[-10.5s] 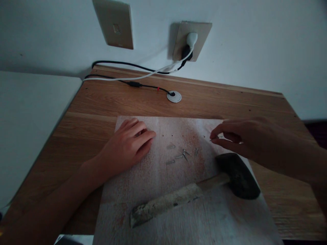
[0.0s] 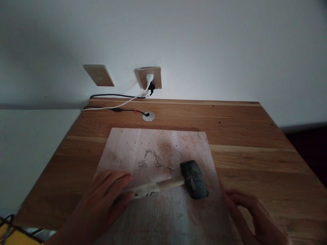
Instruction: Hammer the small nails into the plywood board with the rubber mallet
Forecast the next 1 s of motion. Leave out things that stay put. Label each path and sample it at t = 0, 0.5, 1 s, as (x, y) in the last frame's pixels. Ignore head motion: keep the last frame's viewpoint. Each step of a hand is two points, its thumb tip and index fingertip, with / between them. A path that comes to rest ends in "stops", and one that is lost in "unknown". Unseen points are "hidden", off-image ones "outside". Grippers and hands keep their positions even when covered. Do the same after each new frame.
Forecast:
black rubber mallet with wooden handle: (170, 184) (165, 185) (179, 195)
left hand: (127, 192)/(132, 179) (135, 195)/(141, 189) (141, 243)/(159, 221)

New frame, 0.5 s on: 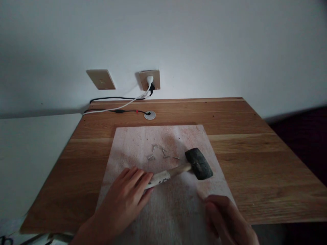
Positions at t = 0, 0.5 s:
black rubber mallet with wooden handle: (175, 172) (188, 180)
left hand: (148, 184)/(153, 178) (160, 226)/(174, 202)

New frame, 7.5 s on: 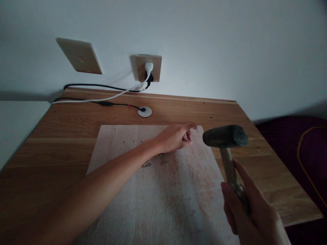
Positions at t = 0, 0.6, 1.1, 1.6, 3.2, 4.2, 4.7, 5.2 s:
black rubber mallet with wooden handle: (229, 165) (215, 164) (220, 163) (216, 163) (219, 178) (217, 182) stops
small silver nail: hidden hidden hidden hidden hidden (164, 149) (171, 145) (177, 140)
left hand: (190, 143)/(198, 131) (188, 141)/(197, 130) (189, 142)/(197, 131) (187, 141)/(198, 129) (189, 142)/(197, 133) (157, 149)/(160, 153) (166, 144)/(167, 148) (175, 140)/(176, 143)
right hand: (224, 181)/(229, 161) (214, 180)/(217, 160) (216, 180)/(220, 159) (214, 179)/(218, 159) (220, 199)/(222, 176) (221, 202)/(220, 180) stops

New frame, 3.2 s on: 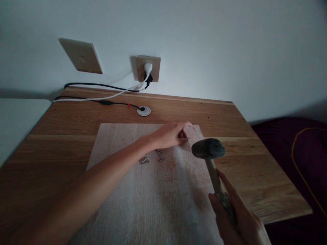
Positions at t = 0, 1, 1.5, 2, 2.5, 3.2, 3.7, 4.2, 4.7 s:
black rubber mallet with wooden handle: (214, 174) (213, 178) (212, 177) (212, 178) (213, 178) (213, 178) (213, 176) (198, 158) (202, 158)
small silver nail: hidden (162, 146) (168, 142) (175, 138) (176, 137) stops
left hand: (186, 140)/(194, 131) (155, 147)/(157, 150) (164, 142)/(164, 145) (173, 138)/(174, 141) (174, 136)/(174, 140) (175, 137)/(176, 141) (174, 137)/(181, 138) (173, 137)/(184, 129) (176, 138)/(184, 128)
right hand: (214, 193)/(217, 172) (216, 196)/(215, 177) (217, 198)/(218, 177) (217, 199)/(217, 177) (218, 198)/(216, 175) (217, 198)/(216, 176) (216, 195)/(214, 175) (199, 175)/(200, 155) (201, 174)/(206, 155)

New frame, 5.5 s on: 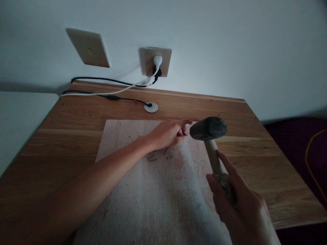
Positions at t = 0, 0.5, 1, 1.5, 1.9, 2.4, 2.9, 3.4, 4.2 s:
black rubber mallet with wooden handle: (214, 157) (210, 158) (210, 160) (215, 174) (213, 176) (213, 176) (213, 176) (213, 175) (214, 173)
small silver nail: (166, 152) (166, 152) (166, 152) (166, 152) (168, 146) (172, 138) (176, 131) (176, 134) (176, 135)
left hand: (184, 136)/(193, 126) (183, 135)/(194, 125) (182, 135)/(194, 124) (184, 137)/(193, 125) (168, 142)/(169, 146) (165, 151)/(167, 153) (173, 132)/(178, 131) (174, 135)/(177, 136) (174, 135)/(177, 136)
right hand: (213, 174)/(217, 154) (210, 175)/(213, 155) (211, 177)/(212, 156) (216, 194)/(217, 172) (217, 196)/(216, 173) (217, 196)/(215, 174) (219, 195)/(215, 172) (219, 195)/(215, 173) (217, 192)/(216, 171)

